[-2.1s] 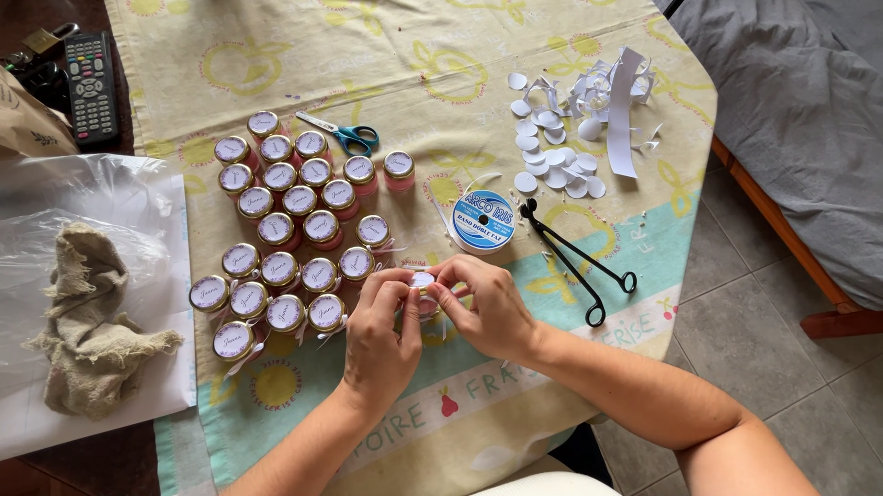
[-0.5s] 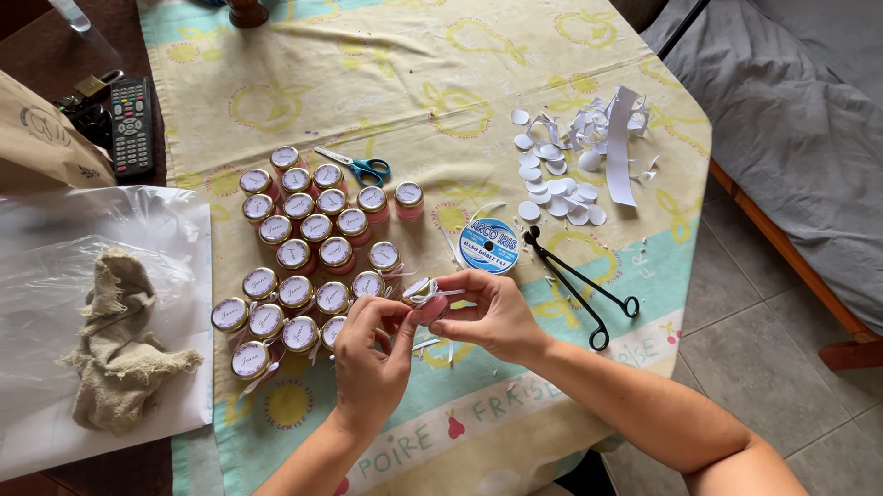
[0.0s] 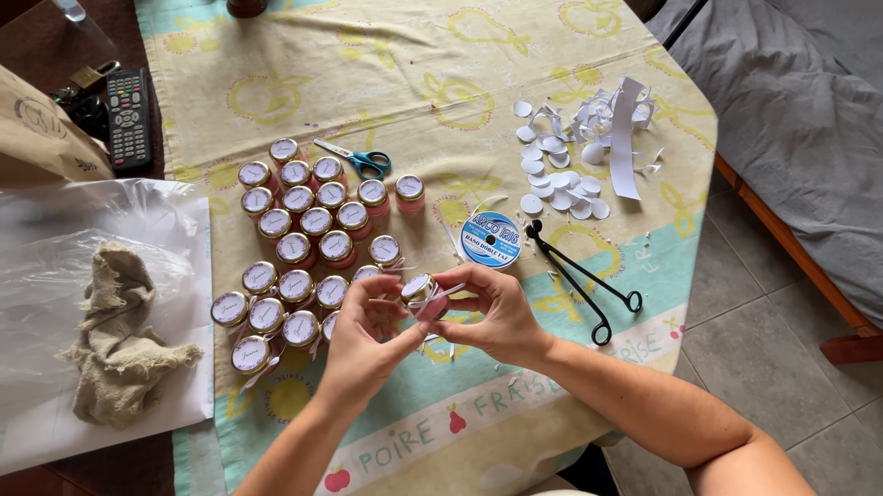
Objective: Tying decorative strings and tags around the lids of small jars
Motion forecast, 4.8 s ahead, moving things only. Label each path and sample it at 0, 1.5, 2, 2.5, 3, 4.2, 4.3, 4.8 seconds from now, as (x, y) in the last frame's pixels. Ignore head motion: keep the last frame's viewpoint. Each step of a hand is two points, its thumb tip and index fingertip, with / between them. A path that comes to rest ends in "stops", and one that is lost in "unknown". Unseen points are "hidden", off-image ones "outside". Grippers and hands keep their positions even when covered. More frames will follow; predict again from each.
small pink jar with gold lid: (425, 296) (422, 305) (423, 312) (417, 315) (416, 317) (417, 360) (421, 366) (417, 373)
black wick trimmer: (578, 278) (578, 278) (578, 278) (573, 278) (593, 298) (558, 378) (557, 375) (539, 373)
left hand: (430, 321)/(401, 285) (430, 318)/(411, 289) (429, 326)/(419, 299) (423, 324)/(418, 293) (414, 320)/(415, 290) (427, 367)/(439, 334) (426, 372)/(440, 342) (423, 384)/(436, 344)
right hand: (432, 328)/(436, 286) (446, 297)/(447, 285) (533, 246)/(533, 244) (609, 328)/(611, 298) (625, 341)/(626, 329) (619, 411)/(596, 390) (616, 409)/(590, 386) (603, 405)/(581, 376)

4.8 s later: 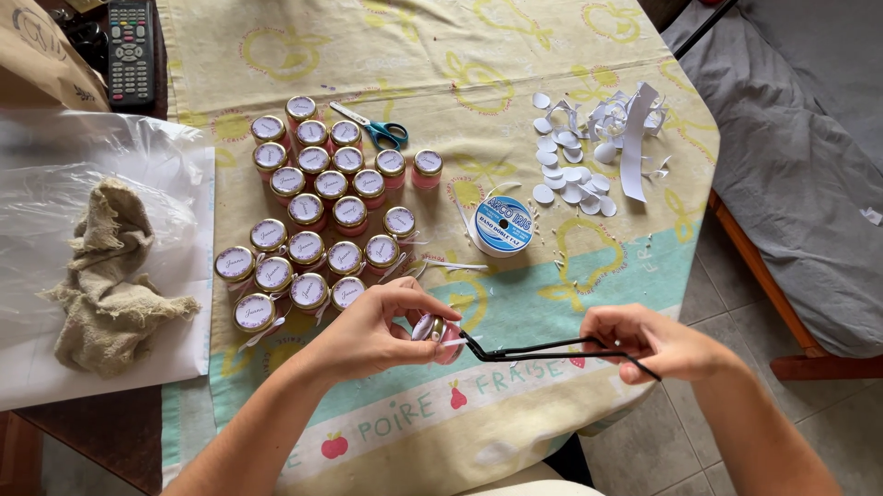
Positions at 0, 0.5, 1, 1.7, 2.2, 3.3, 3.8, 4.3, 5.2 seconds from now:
small pink jar with gold lid: (440, 338) (433, 344) (432, 348) (446, 341) (447, 205) (430, 193) stops
small pink jar with gold lid: (350, 215) (350, 215) (350, 215) (350, 215) (350, 215) (350, 215) (351, 208) (351, 187) (473, 341)
black wick trimmer: (555, 350) (549, 340) (548, 341) (557, 308) (580, 317) (637, 266) stops
left hand: (441, 351)/(455, 314) (444, 357)/(461, 330) (448, 361)/(461, 336) (452, 357)/(466, 324) (453, 224)/(448, 189) (210, 271)/(210, 263) (350, 215)/(353, 200) (363, 202)/(349, 171) (483, 379)/(477, 268)
right hand: (618, 382)/(589, 357) (622, 344)/(608, 336) (617, 346)/(616, 338) (623, 328)/(599, 307) (610, 335)/(609, 300) (587, 298)/(592, 283) (556, 313)/(556, 309) (556, 311)/(555, 308) (535, 233)/(511, 186)

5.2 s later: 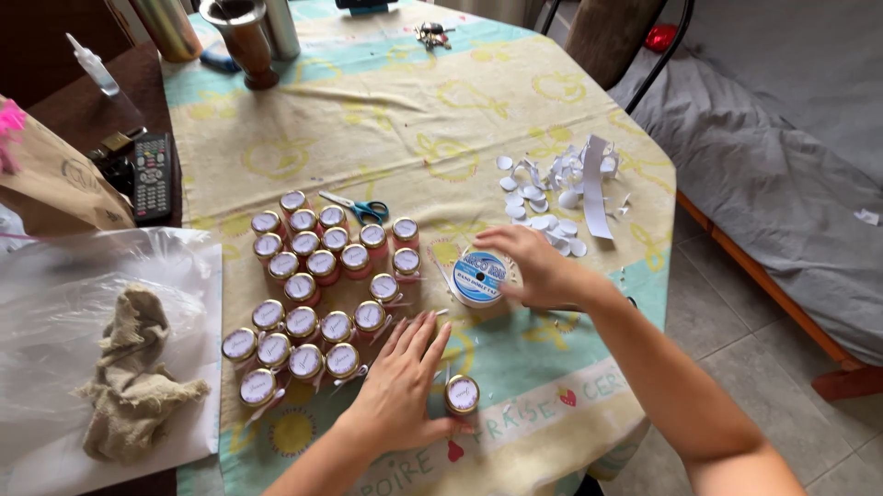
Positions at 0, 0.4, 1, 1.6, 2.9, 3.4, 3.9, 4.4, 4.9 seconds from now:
black wick trimmer: (582, 306) (582, 306) (582, 306) (582, 306) (577, 306) (573, 308) (574, 315) (576, 344) (561, 344)
length of thin white ribbon: hidden (464, 248) (511, 196) (511, 394) (485, 426) stops
left hand: (471, 431)/(450, 325) (414, 370)/(432, 340) (427, 360)/(421, 368) (419, 352)/(412, 358) (484, 323)/(489, 309) (482, 321)/(488, 308) (487, 332)/(493, 313) (493, 341)/(496, 307) (493, 343)/(496, 306)
right hand: (505, 286)/(474, 248) (459, 240)/(463, 241) (575, 140)/(576, 148) (598, 491)/outside (620, 328)/(607, 299) (628, 333)/(613, 314) (626, 341)/(613, 328) (626, 354)/(614, 369) (603, 353)/(602, 369)

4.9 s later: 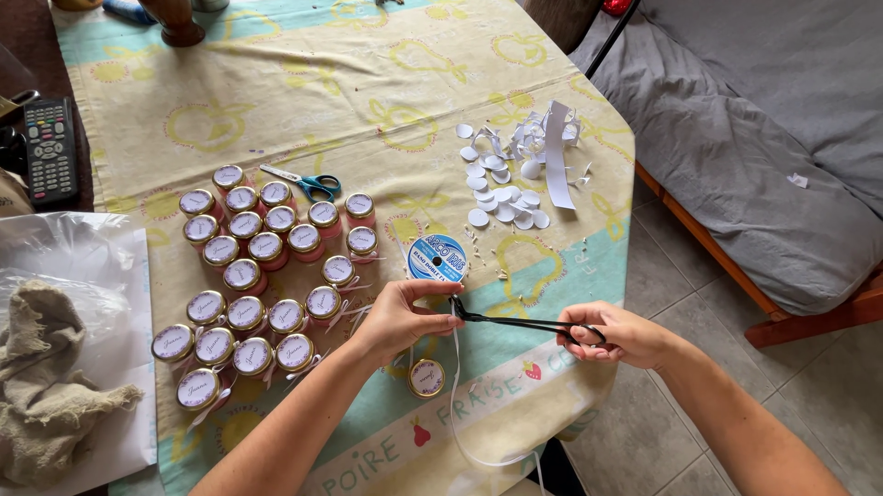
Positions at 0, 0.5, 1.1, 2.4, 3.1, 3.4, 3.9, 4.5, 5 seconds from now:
black wick trimmer: (527, 322) (541, 281) (550, 281) stops
length of thin white ribbon: (454, 411) (452, 410) (484, 365) (440, 399) (412, 380) (420, 396) (430, 414) (425, 397) (437, 401)
left hand: (458, 324)/(461, 285) (459, 326)/(452, 261) (460, 306)/(445, 240) (400, 412)/(393, 423) (415, 373)/(415, 379) (422, 391)/(417, 399) (419, 419)/(436, 430) (439, 409)/(440, 431) (433, 403)/(438, 430)
right hand: (569, 328)/(568, 344) (577, 315)/(577, 305) (519, 340)/(478, 298) (455, 393)/(469, 392) (424, 374)/(435, 380) (419, 379)/(433, 387) (406, 396)/(415, 396) (442, 428)/(429, 401) (443, 427)/(438, 399)

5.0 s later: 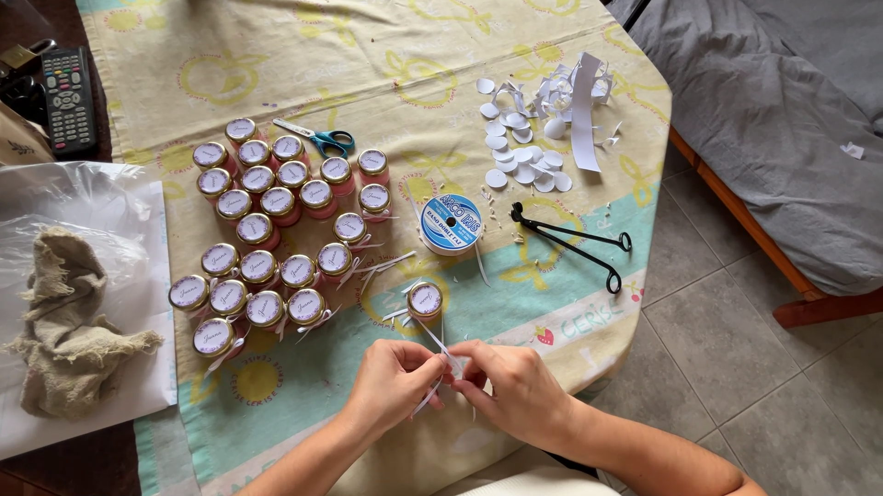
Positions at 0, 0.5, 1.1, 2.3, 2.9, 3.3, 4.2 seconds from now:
length of thin white ribbon: (448, 357) (447, 355) (440, 342) (435, 343) (445, 313) (449, 311) (461, 322)
left hand: (445, 359)/(449, 384) (444, 355)/(455, 379) (446, 390)/(441, 385) (421, 351)/(414, 338) (392, 334)/(401, 336) (404, 312)/(406, 318) (454, 342)/(453, 299)
right hand: (454, 382)/(450, 355) (457, 375)/(456, 364) (459, 346)/(450, 350) (450, 345)/(453, 341) (462, 309)/(476, 308) (464, 316)/(476, 319) (465, 305)/(481, 315)

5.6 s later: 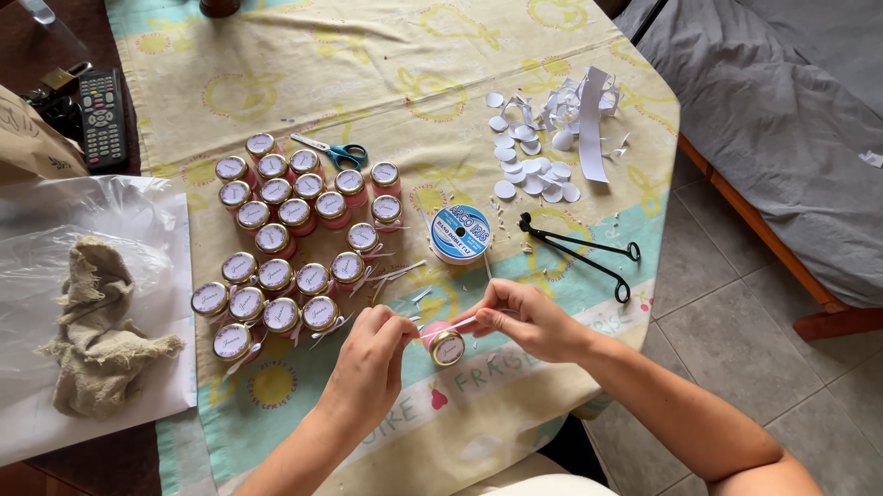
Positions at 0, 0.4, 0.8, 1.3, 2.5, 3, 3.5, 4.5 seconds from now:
small pink jar with gold lid: (443, 343) (439, 328) (441, 325) (442, 319) (441, 322) (442, 332) (442, 329) (437, 335)
length of thin white ribbon: (450, 327) (461, 312) (456, 317) (460, 340) (447, 342) (449, 322) (437, 315) (425, 325)
left hand: (403, 336)/(414, 337) (404, 324)/(414, 322) (443, 342)/(442, 309) (447, 335)/(438, 305) (431, 347)/(429, 349) (429, 329)/(431, 317) (429, 316)/(433, 315) (407, 319)/(410, 323)
right hand: (478, 316)/(488, 321) (469, 309)/(479, 315) (457, 309)/(464, 313) (459, 355)/(474, 363) (461, 339)/(464, 340) (473, 328)/(475, 329) (442, 316)/(438, 311) (433, 321)/(441, 323)

